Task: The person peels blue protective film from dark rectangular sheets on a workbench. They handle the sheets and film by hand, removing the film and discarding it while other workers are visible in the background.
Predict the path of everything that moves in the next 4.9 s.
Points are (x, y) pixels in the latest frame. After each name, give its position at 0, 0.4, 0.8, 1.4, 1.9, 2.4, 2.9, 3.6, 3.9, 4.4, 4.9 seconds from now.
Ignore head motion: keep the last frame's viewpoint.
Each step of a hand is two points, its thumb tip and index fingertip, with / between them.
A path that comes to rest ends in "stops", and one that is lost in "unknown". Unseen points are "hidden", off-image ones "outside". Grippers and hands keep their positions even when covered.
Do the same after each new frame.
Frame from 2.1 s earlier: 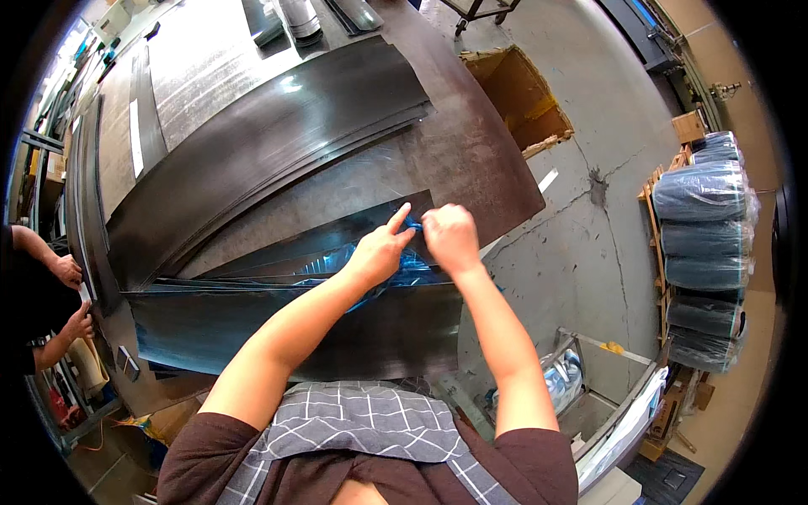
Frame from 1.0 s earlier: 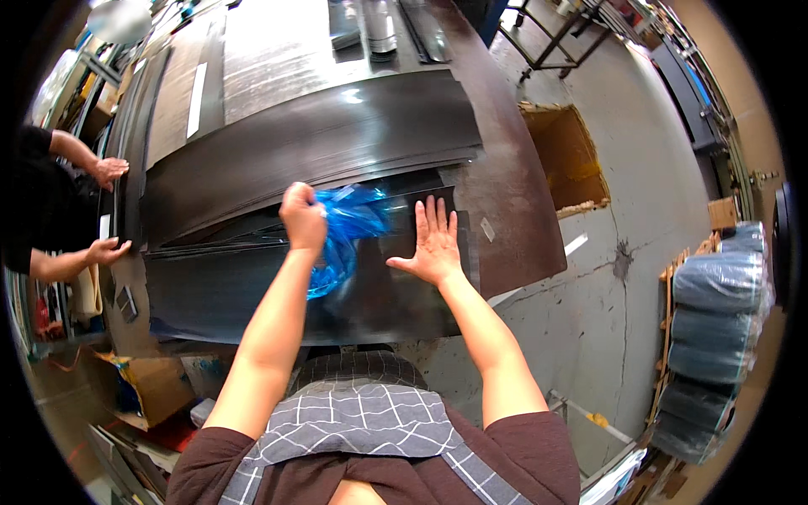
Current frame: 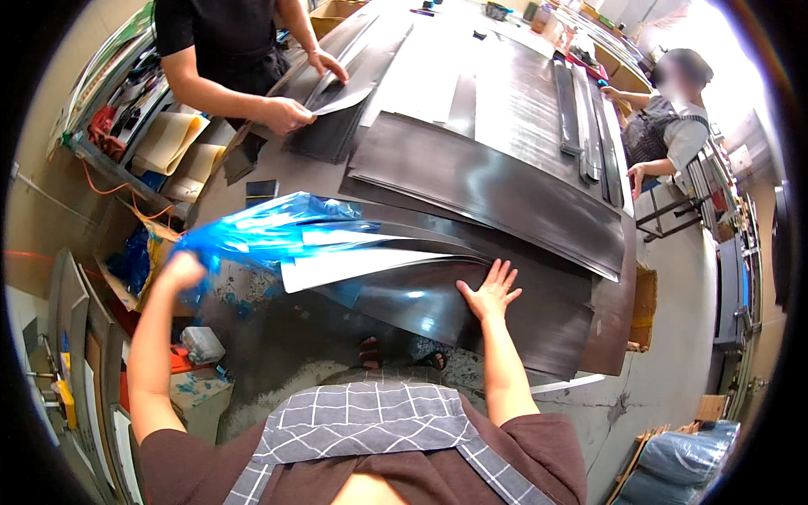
blue protective film: (265, 234) (104, 197) (299, 287) (204, 317) (153, 241) (105, 259) hidden hidden hidden hidden hidden
stack of wide dark sheets: (429, 293) (429, 293) (429, 293) (429, 293) (429, 293) (429, 293) (429, 293) (448, 296) (438, 314) (437, 312) (437, 321)
left hand: (204, 274)/(204, 261) (51, 206)/(52, 195) (344, 327)/(351, 322) (221, 312)/(231, 303) (159, 375)/(160, 363) (248, 410)/(247, 407) (224, 308)/(225, 299) (451, 256)/(453, 239) (459, 264)/(451, 247) (447, 276)/(451, 264) (471, 255)/(452, 245)
right hand: (457, 285)/(500, 261) (465, 284)/(507, 260) (351, 270)/(314, 288) (207, 334)/(189, 311) (139, 265)/(141, 262) (210, 319)/(207, 308) (356, 330)/(361, 330) (510, 291)/(527, 275) (517, 299)/(518, 294) (527, 286)/(531, 275) (520, 306)/(519, 303)

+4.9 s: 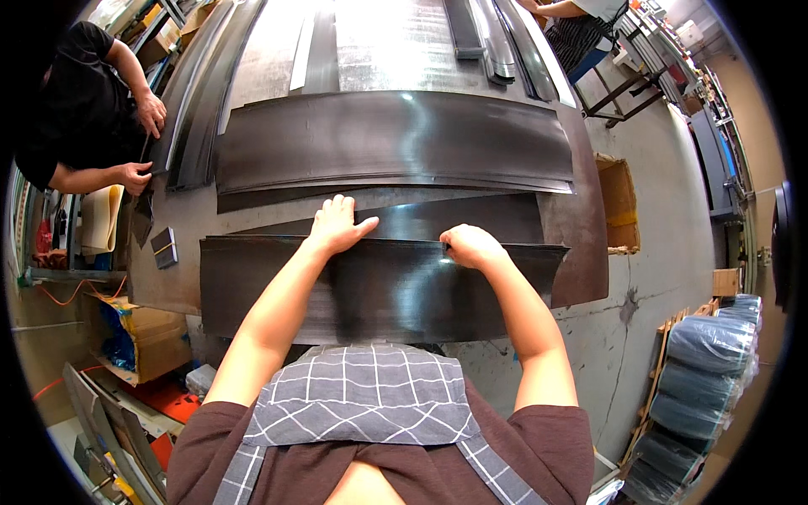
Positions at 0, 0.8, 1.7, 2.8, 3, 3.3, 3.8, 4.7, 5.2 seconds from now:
stack of wide dark sheets: (385, 288) (391, 246) (430, 142) (407, 137) (421, 135) (418, 128) (388, 140) (398, 150) (395, 165)
left hand: (372, 219)/(352, 214) (359, 234)/(351, 226) (374, 148)/(372, 119) (296, 169)/(314, 171) (304, 163)/(312, 164) (299, 159)/(305, 155) (314, 170)/(320, 169) (353, 153)/(355, 151) (346, 94)/(326, 88)
right hand: (452, 256)/(451, 252) (492, 225)/(483, 223) (503, 202)/(490, 204) (510, 167)/(510, 169) (517, 145)/(520, 150) (517, 146)/(518, 150) (502, 175)/(494, 180) (500, 192)/(489, 186) (506, 203)/(494, 197)

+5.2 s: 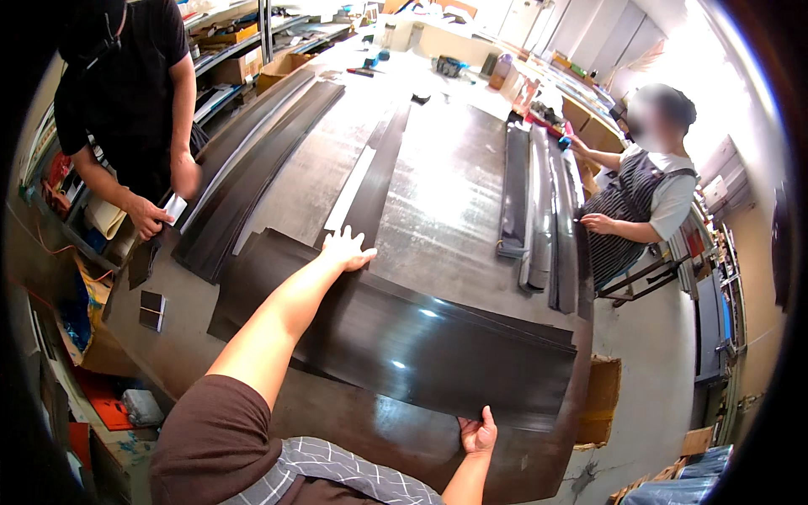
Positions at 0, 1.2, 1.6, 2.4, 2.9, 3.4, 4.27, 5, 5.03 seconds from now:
stack of wide dark sheets: (398, 341) (395, 343) (398, 356) (392, 377) (386, 380) (393, 368) (406, 341) (422, 354) (420, 351)
long narrow dark strips with white label: (372, 177) (378, 174) (359, 175) (348, 154) (322, 163) (318, 151) (328, 146) stops
left hand: (377, 253)/(361, 233) (347, 191)/(338, 195) (333, 223)/(329, 219) (339, 130)/(343, 111) (292, 173)/(284, 155) (334, 208)/(326, 185) outside (301, 415)/(309, 416) (301, 410)/(311, 413)
right hand: (488, 407)/(479, 397) (485, 414)/(479, 404) (492, 419)/(483, 409) (498, 427)/(500, 420) (496, 426)/(497, 418) (502, 422)/(494, 413) (490, 401)/(487, 395) (487, 400)/(484, 391) (485, 398)/(481, 389)

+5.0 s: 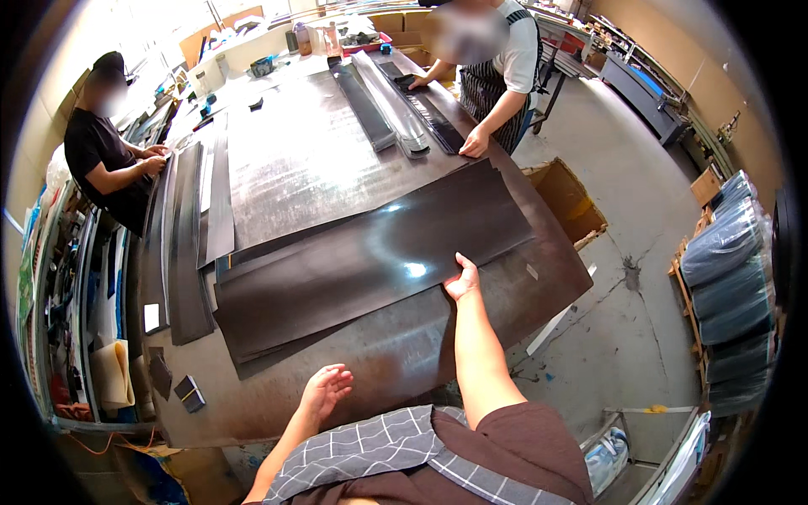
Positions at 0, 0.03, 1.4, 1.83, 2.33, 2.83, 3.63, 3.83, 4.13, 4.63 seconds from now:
stack of wide dark sheets: (379, 259) (375, 257) (363, 241) (317, 198) (337, 195) (334, 215) (327, 208) (326, 215) (325, 219) (319, 220)
bundle of blue film-covered sheets: hidden hidden hidden (357, 247) (357, 247) (368, 310) (392, 348) stops
yellow rubber band: hidden hidden hidden (479, 205) (479, 205) (489, 221) hidden hidden hidden hidden
yellow rubber band: hidden hidden hidden (223, 287) (223, 287) (246, 367) (248, 376) stops
left hand: (334, 370)/(342, 367) (331, 366)/(341, 363) (278, 321)/(271, 310) (249, 236)/(251, 235) (277, 270)/(272, 248) (300, 337)/(290, 315) (256, 285)/(244, 254) (262, 282)/(251, 258) (272, 291)/(260, 272) (209, 300)/(203, 318)
right hand: (456, 252)/(449, 249) (453, 252)/(445, 249) (469, 244)/(464, 238) (403, 192)/(398, 190) (382, 209)/(395, 209) (402, 275)/(400, 248) (425, 237)/(402, 201) (429, 240)/(406, 204) (444, 236)/(416, 205) (446, 234)/(421, 206)

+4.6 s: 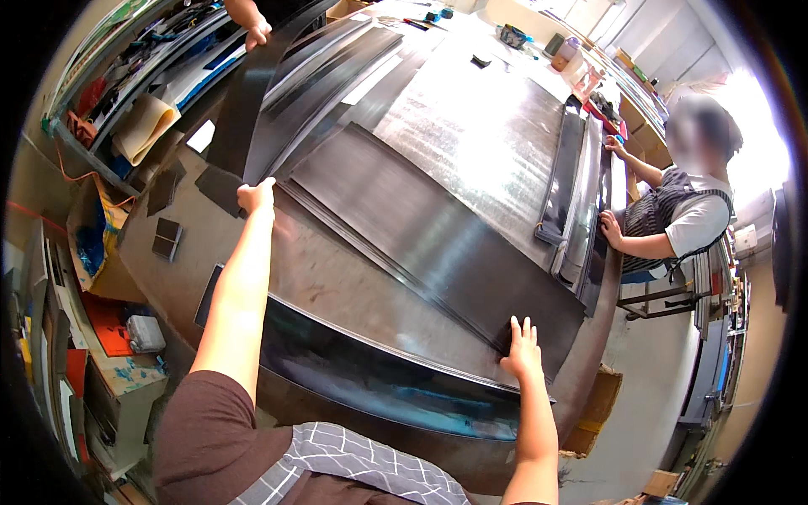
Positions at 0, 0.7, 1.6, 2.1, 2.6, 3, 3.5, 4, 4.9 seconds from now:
stack of wide dark sheets: (436, 240) (427, 236) (421, 232) (449, 242) (411, 279) (429, 282) (442, 281) (442, 281) (431, 279)
bundle of blue film-covered sheets: (372, 372) (372, 372) (372, 372) (372, 372) (372, 372) (372, 372) (377, 351) (379, 353) (357, 355)
yellow rubber band: hidden (526, 422) (526, 422) (526, 422) (526, 422) (526, 422) (529, 420) (513, 429) (501, 418)
yellow rubber band: (226, 298) (226, 298) (226, 298) (226, 298) (226, 298) (226, 298) (227, 296) (216, 315) (213, 306)
left hand: (273, 178)/(252, 185) (302, 198)/(306, 194) (319, 199)/(325, 190) (335, 193)/(332, 171) (281, 211)/(286, 207) (280, 209)/(282, 184) (316, 315)/(316, 299) (308, 306)/(308, 287) (367, 295)/(369, 267)
right hand: (503, 363)/(516, 320) (340, 233)/(371, 200) (346, 237)/(353, 211) (384, 215)/(384, 196) (329, 292)/(340, 266) (411, 357)/(450, 346) (403, 353)/(436, 358) (443, 360)/(466, 355) (515, 366)/(542, 367)

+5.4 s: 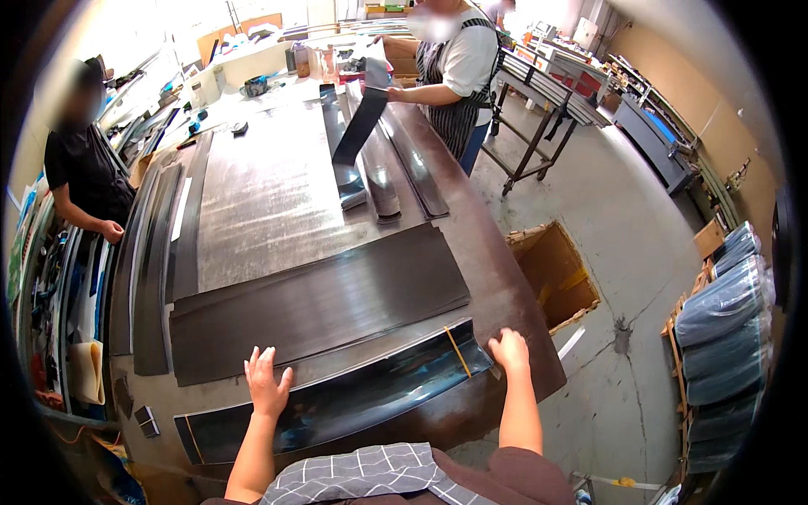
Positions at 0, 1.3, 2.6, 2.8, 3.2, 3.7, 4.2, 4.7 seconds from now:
yellow rubber band: (457, 351) (446, 337) (274, 392) (263, 399) (261, 397) (158, 409) (144, 388) (152, 402)
yellow rubber band: (193, 439) (193, 439) (193, 439) (186, 425) (135, 428) (153, 411) (143, 387) (152, 404)
left hand: (288, 372)/(271, 349) (378, 413)/(371, 391) (212, 427)/(202, 426) (209, 430)/(196, 428) (141, 420)/(144, 422) (178, 403)/(185, 402) (157, 399)/(147, 387) (264, 408)/(251, 379)
right hand: (489, 339)/(501, 333) (451, 343)/(457, 348) (283, 399)/(280, 390) (274, 413)/(263, 401) (280, 412)/(266, 400) (186, 423)/(188, 419) (255, 434)/(252, 425) (401, 388)/(413, 352)

